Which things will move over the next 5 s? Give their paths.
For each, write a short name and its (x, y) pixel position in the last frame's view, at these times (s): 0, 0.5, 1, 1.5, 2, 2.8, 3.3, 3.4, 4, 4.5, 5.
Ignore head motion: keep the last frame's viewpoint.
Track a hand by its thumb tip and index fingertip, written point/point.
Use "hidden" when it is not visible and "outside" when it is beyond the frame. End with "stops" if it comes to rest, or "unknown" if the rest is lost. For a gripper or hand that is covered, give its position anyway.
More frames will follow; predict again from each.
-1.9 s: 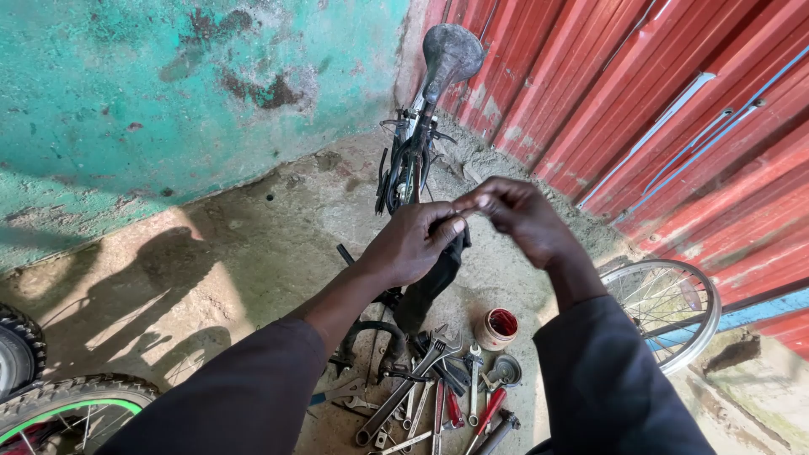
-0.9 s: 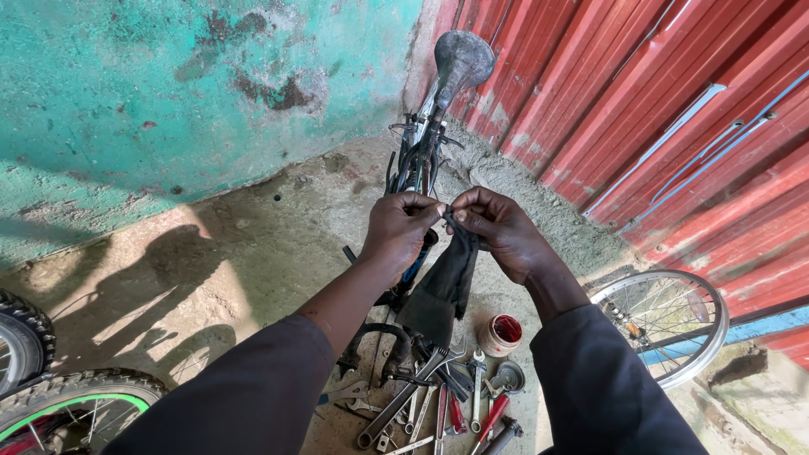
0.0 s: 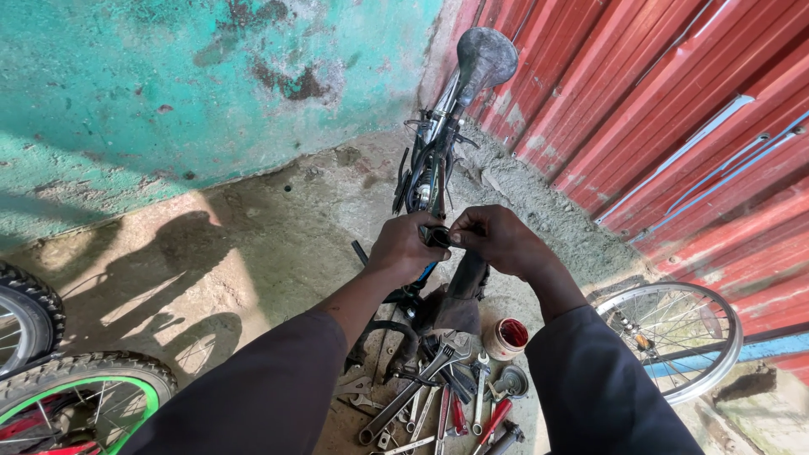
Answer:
dark cloth rag: (463, 293) (455, 293) (447, 274) (466, 268) (453, 278) (486, 259) (522, 319) (539, 330) (509, 369) (535, 409) (535, 409)
left hand: (443, 243)/(439, 222) (442, 242)/(435, 221) (444, 248)/(435, 224) (442, 245)/(438, 223) (448, 247)/(441, 224) (442, 250)/(436, 222) (434, 231)/(429, 225) (425, 227)/(421, 230) (423, 274)/(435, 305) (440, 287)/(448, 303) (448, 278)/(468, 300)
right hand: (449, 236)/(452, 236) (450, 228)/(456, 227) (444, 226)/(443, 215) (458, 223)/(458, 213) (450, 228)/(448, 223) (461, 226)/(458, 217) (499, 296)/(498, 283) (497, 321)/(495, 309) (478, 309)/(487, 312) (464, 311)/(468, 306) (465, 312)/(465, 304)

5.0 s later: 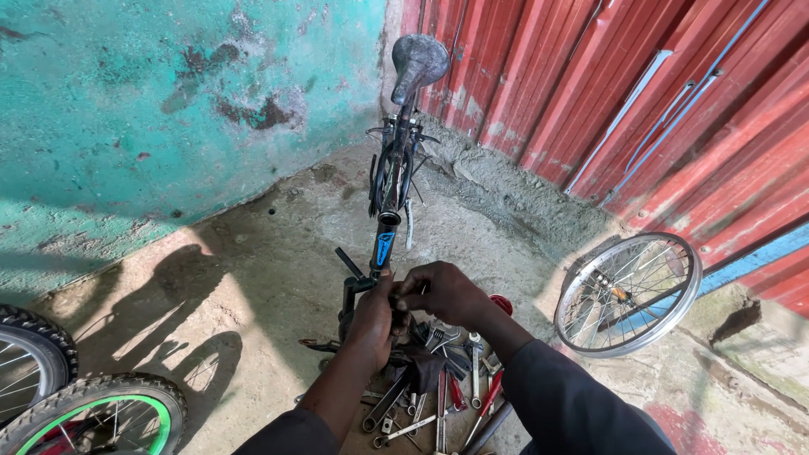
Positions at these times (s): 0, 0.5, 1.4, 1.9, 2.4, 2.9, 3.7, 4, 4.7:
silver ball bearing ring: hidden (407, 307) (405, 332) hidden hidden hidden hidden hidden hidden
black headset rings and nuts: hidden (411, 320) (401, 321) (427, 334) (458, 342) hidden hidden hidden hidden
left hand: (386, 274)/(410, 291) (385, 280)/(416, 290) (382, 301)/(404, 309) (422, 304)/(438, 316) (455, 313)/(473, 318) (485, 336)/(500, 337) (489, 330)/(498, 330) (498, 327)/(505, 328) (409, 172)/(409, 195)
right hand: (400, 301)/(400, 294) (417, 279)/(410, 277) (412, 319)/(414, 314) (481, 301)/(487, 280) (519, 345)/(514, 322) (509, 360)/(521, 335) (495, 339)/(506, 321) (505, 314)/(510, 294) (447, 186)/(447, 175)

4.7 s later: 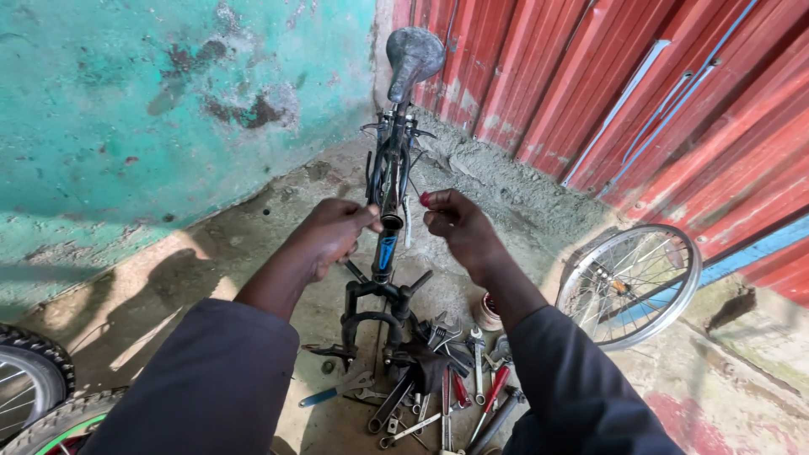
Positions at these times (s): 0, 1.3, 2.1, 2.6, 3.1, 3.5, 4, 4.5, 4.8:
left hand: (377, 206)/(378, 234) (369, 239)/(363, 248) (371, 245)/(366, 253) (370, 242)/(367, 251) (372, 241)/(368, 250) (372, 244)/(371, 253) (375, 244)/(370, 252) (372, 250)/(372, 257) (373, 254)/(372, 260)
right hand: (426, 219)/(426, 203) (414, 231)/(415, 209) (382, 239)/(408, 211) (383, 240)/(403, 217) (388, 244)/(403, 200) (383, 253)/(392, 203) (386, 249)/(400, 205) (422, 243)/(421, 191) (421, 251)/(420, 207)

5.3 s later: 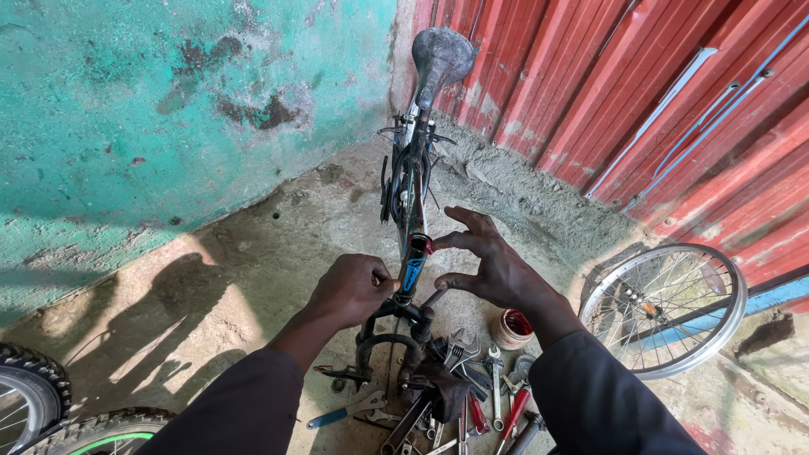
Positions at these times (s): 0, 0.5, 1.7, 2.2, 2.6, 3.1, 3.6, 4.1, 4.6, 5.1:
right hand: (434, 288)/(431, 245) (427, 282)/(424, 242) (420, 290)/(424, 220) (405, 290)/(417, 203) (407, 293)/(423, 202) (410, 299)/(416, 211) (410, 298)/(411, 217) (420, 283)/(430, 205) (428, 286)/(425, 230) (430, 285)/(426, 237)

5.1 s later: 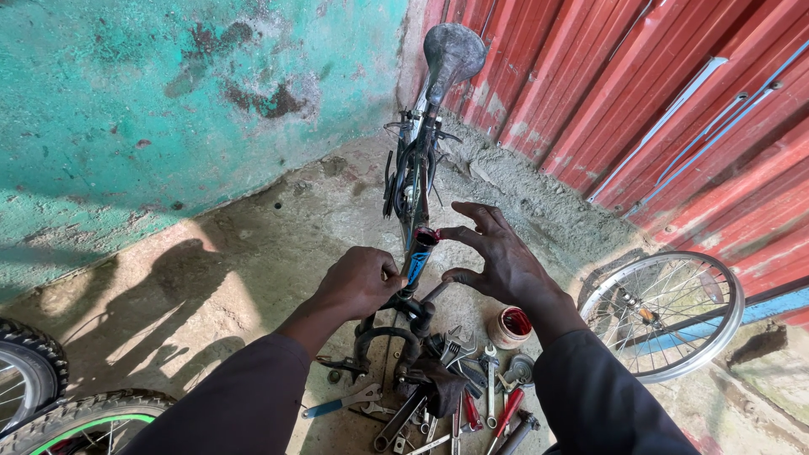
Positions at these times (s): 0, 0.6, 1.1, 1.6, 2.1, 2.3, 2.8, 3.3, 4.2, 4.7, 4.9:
left hand: (398, 277)/(397, 282) (401, 275)/(400, 279) (401, 275)/(399, 280) (401, 278)/(398, 282) (401, 277)/(398, 281) (400, 275)/(398, 279) (398, 280)/(396, 282) (399, 273)/(398, 275) (387, 246)/(386, 256) (374, 234)/(393, 247) (376, 233)/(392, 246)
right hand: (439, 281)/(437, 234) (444, 283)/(444, 247) (438, 285)/(445, 228) (435, 272)/(447, 195) (434, 296)/(434, 218) (433, 289)/(438, 214) (424, 287)/(433, 211) (428, 278)/(438, 204) (434, 265)/(435, 212) (403, 291)/(414, 215) (394, 290)/(397, 222)

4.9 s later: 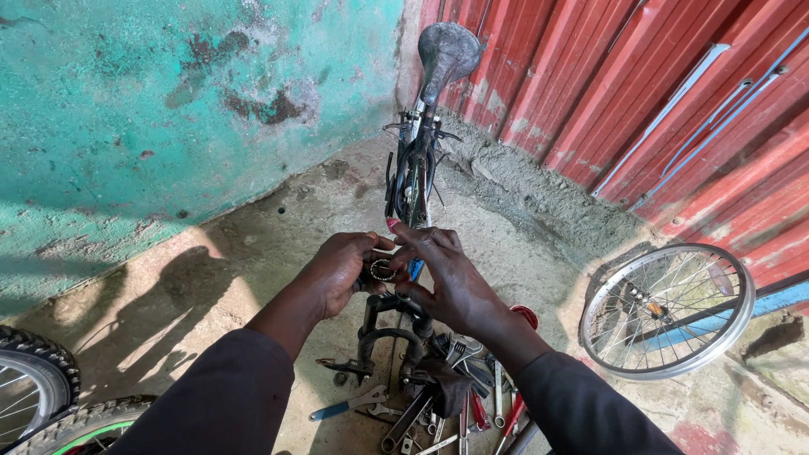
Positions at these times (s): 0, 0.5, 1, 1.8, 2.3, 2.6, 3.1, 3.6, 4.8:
silver ball bearing ring: (383, 268) (387, 272) (388, 274) (426, 230) (424, 233) stops
left hand: (374, 235)/(391, 246) (382, 241)/(400, 250) (389, 237)/(402, 256) (390, 246)/(399, 270) (388, 248)/(398, 269) stops
right hand: (392, 291)/(393, 223) (398, 286)/(382, 230) (399, 286)/(391, 224) (437, 226)/(450, 200) (435, 226)/(442, 205) (435, 229)/(448, 214) (430, 231)/(443, 217) (436, 234)/(445, 217) (427, 245)/(428, 212)

